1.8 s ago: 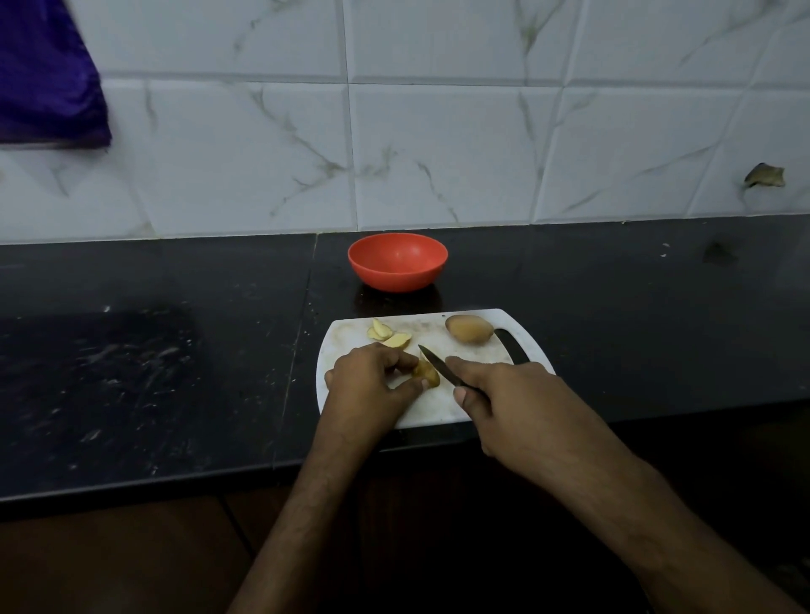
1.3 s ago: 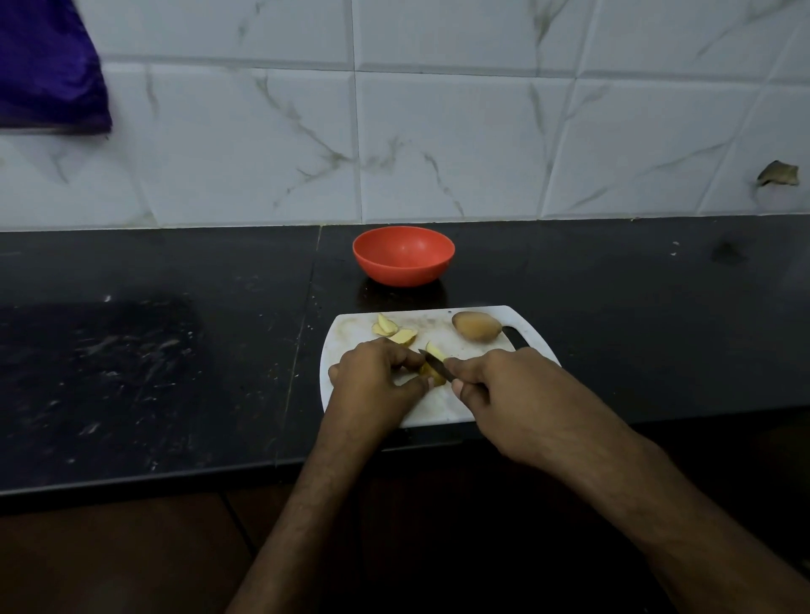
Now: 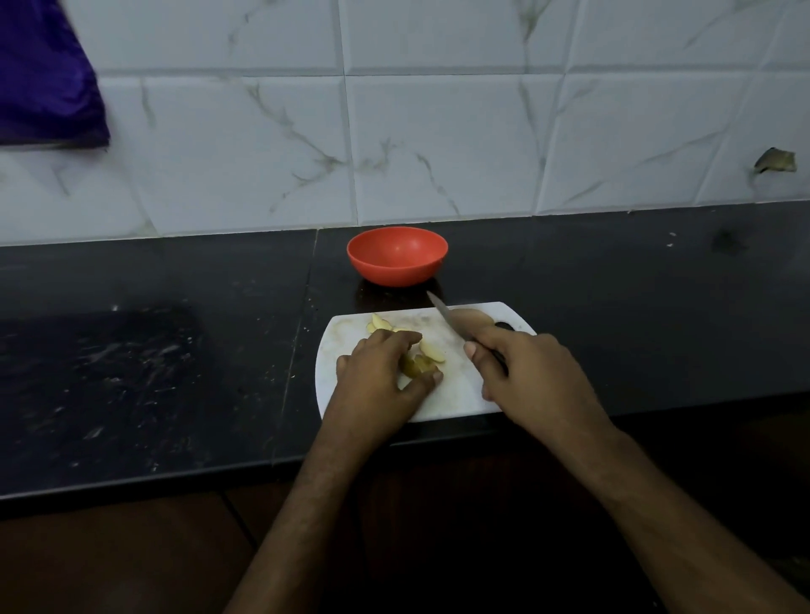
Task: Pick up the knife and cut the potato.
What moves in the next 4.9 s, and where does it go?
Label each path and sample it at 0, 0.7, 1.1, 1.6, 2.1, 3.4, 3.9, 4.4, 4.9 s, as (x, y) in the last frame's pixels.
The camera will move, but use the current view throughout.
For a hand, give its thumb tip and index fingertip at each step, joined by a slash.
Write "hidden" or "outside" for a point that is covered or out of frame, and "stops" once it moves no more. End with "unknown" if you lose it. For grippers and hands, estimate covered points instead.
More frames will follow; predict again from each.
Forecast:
small black-handled knife: (464, 333) (471, 319) (476, 317) (476, 316) (474, 318) (431, 380) (445, 393) (433, 372) (423, 376)
potato piece with brown skin: (419, 365) (415, 352) (425, 341) stops
left hand: (439, 368)/(424, 335) (433, 354)/(411, 337) (439, 344)/(426, 338) (423, 342)/(422, 321) (422, 359)/(425, 345) (393, 356)/(398, 354) (392, 362)/(391, 350) (397, 369)/(414, 337) (393, 366)/(399, 360)
right hand: (469, 337)/(458, 305) (475, 326)/(468, 297) (478, 325)/(471, 296) (478, 324)/(472, 295) (478, 324)/(471, 295) (438, 377)/(419, 355) (450, 388)/(429, 372) (435, 369)/(415, 342) (430, 374)/(409, 344)

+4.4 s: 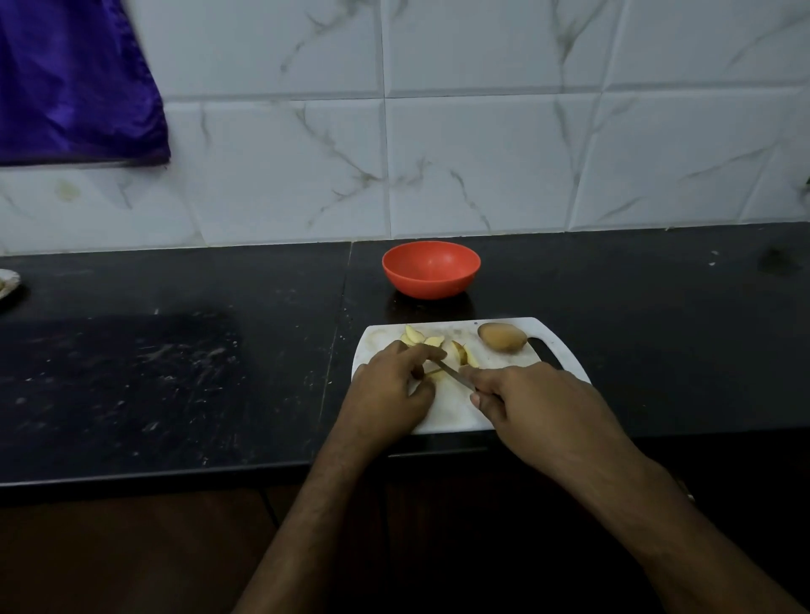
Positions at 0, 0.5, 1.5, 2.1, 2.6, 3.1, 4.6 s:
small black-handled knife: (467, 384) (458, 387) (479, 389) (470, 346) (478, 345) (482, 343) (486, 344)
potato wedge: (415, 335) (415, 335) (415, 335) (415, 335) (415, 335) (415, 335) (452, 377)
left hand: (431, 379)/(447, 349) (427, 377)/(432, 371) (427, 379)/(435, 366) (437, 378)/(449, 356) (407, 359)/(416, 358) (424, 357)/(414, 341) (440, 375)/(446, 368)
right hand: (470, 381)/(449, 354) (465, 386)/(444, 356) (485, 391)/(459, 361) (476, 355)/(465, 323) (484, 353)/(475, 322) stops

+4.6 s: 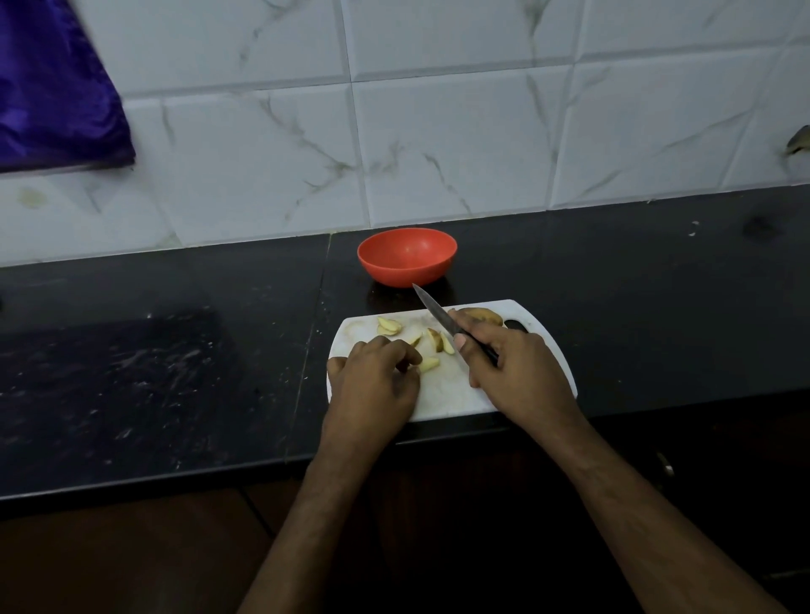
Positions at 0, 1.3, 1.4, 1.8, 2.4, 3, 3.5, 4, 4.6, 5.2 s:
small black-handled knife: (457, 329) (450, 386) (451, 387) (456, 373) (446, 399) (443, 384) (473, 383) (425, 372) (441, 338) (451, 335)
potato wedge: (414, 338) (414, 338) (414, 338) (414, 338) (414, 338) (414, 338) (414, 338) (414, 338) (414, 338) (419, 353)
potato wedge: (427, 365) (421, 367) (422, 365) (418, 368) hidden hidden (389, 364) (389, 364) hidden hidden
left hand: (414, 363)/(420, 356) (411, 365)/(420, 355) (413, 366)/(419, 353) (413, 375)/(415, 365) (405, 367)/(406, 359) (413, 373)/(425, 360) (424, 369)/(414, 339) (395, 369)/(393, 330) (422, 363)/(405, 328) (422, 356)/(427, 354)
right hand: (459, 334)/(450, 307) (458, 387)/(431, 357) (458, 391)/(430, 360) (463, 371)/(441, 338) (452, 403)/(422, 374) (443, 388)/(414, 354) (476, 378)/(458, 356) (429, 373)/(413, 339) (450, 344)/(436, 312) (460, 341)/(448, 306)

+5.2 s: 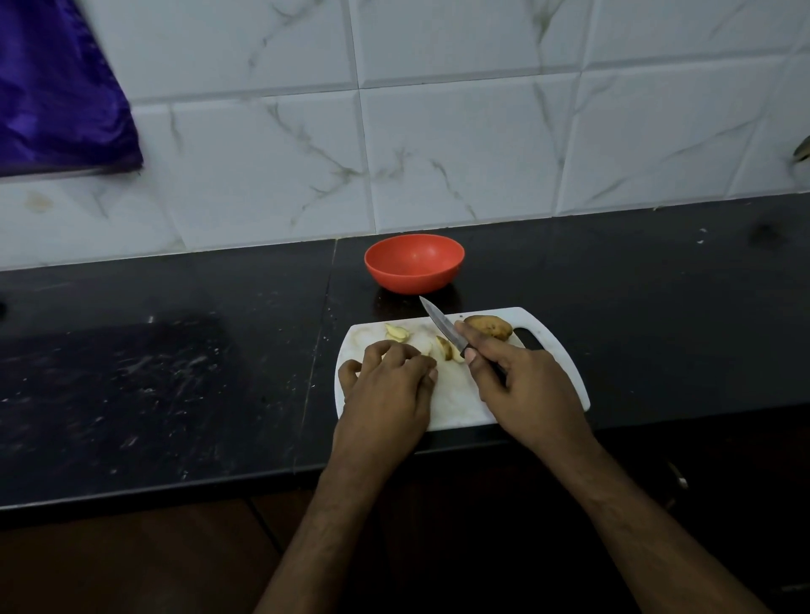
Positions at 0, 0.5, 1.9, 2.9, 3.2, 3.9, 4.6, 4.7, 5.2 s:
small black-handled knife: (462, 344) (463, 344) (486, 407) (466, 404) (470, 399) (483, 354) (483, 337) stops
potato wedge: (428, 364) (436, 377) (428, 382) (436, 386) hidden hidden hidden hidden hidden
left hand: (432, 365)/(436, 363) (439, 378)/(442, 373) (433, 380)/(430, 364) (434, 397)/(453, 355) (431, 382)/(433, 368) (448, 380)/(430, 338) (453, 360)/(447, 318) (452, 358)/(448, 324) (443, 358)/(444, 338)
right hand: (471, 350)/(458, 315) (470, 350)/(460, 314) (492, 400)/(465, 373) (482, 410)/(446, 380) (490, 406)/(455, 375) (483, 358)/(467, 329) (489, 344)/(478, 316) stops

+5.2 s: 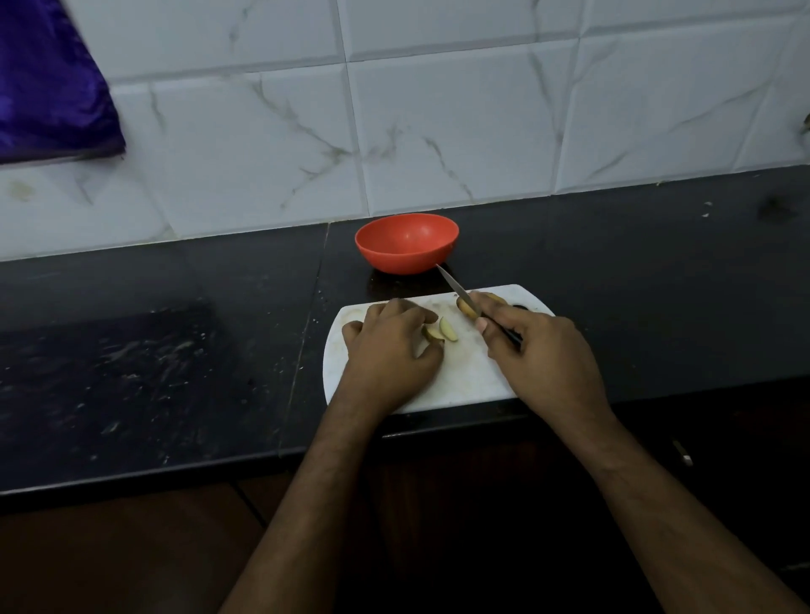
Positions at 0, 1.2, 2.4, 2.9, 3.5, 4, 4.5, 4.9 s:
small black-handled knife: (478, 313) (471, 343) (470, 354) (457, 356) (470, 375) (452, 363) (450, 370) (462, 376)
potato piece with brown skin: (433, 333) (433, 346) (428, 350) (430, 352) (425, 350) (420, 350) (418, 346) (421, 353)
left hand: (435, 336)/(437, 316) (431, 345)/(439, 331) (428, 348)/(429, 337) (424, 345)/(427, 344) (425, 352)/(422, 336) (416, 350)/(415, 336) (410, 351)/(404, 324) (422, 357)/(434, 334)
right hand: (485, 319)/(475, 287) (481, 345)/(465, 320) (478, 354)/(456, 329) (466, 355)/(444, 332) (477, 383)/(450, 348) (454, 362)/(434, 333) (453, 371)/(424, 344) (461, 384)/(429, 350)

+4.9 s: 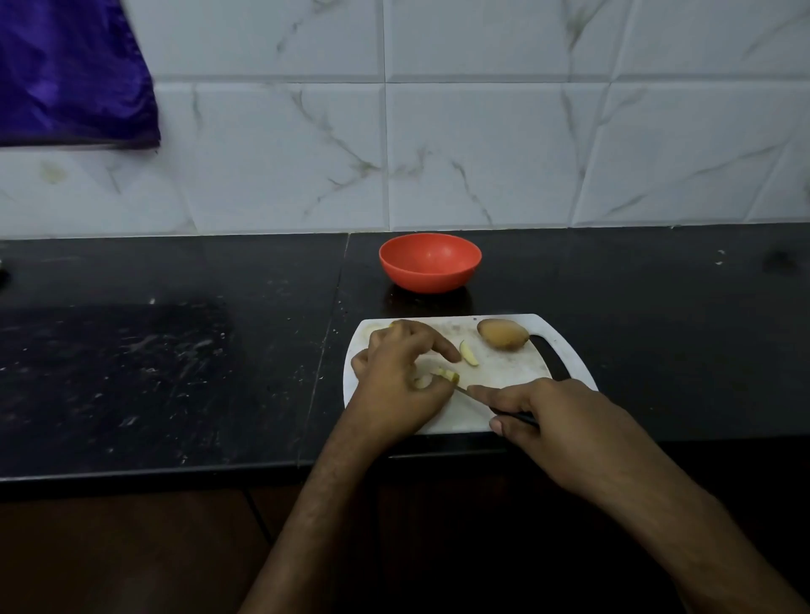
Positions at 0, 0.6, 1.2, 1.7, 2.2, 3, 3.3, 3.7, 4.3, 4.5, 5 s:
small black-handled knife: (487, 404) (491, 396) (499, 363) (499, 345) (510, 342) (501, 375) (497, 379) (487, 379) (491, 375) (479, 376) (493, 394)
potato piece with brown skin: (445, 376) (420, 365) hidden hidden hidden hidden hidden hidden hidden hidden hidden
thin pale potato slice: (468, 353) (468, 353) (468, 353) (468, 353) (471, 350) (458, 355) (457, 357) (457, 360) (455, 360) (449, 362) (443, 360)
left hand: (446, 380)/(460, 358) (403, 349)/(416, 340) (462, 366)/(457, 339) (471, 364)/(457, 327) (457, 343)/(463, 320) (439, 349)/(455, 339) (437, 352)/(455, 342) (434, 354)/(450, 345) (438, 350)/(440, 355) (432, 350)/(444, 352) (422, 353)/(437, 344)
right hand: (486, 411)/(456, 374) (495, 406)/(471, 368) (502, 374)/(486, 342) (507, 353)/(493, 325) (516, 353)/(504, 320) (509, 379)/(493, 349) (504, 379)/(485, 352) (507, 385)/(482, 370) (497, 375)/(481, 345) (484, 378)/(467, 353) (500, 393)/(477, 372)

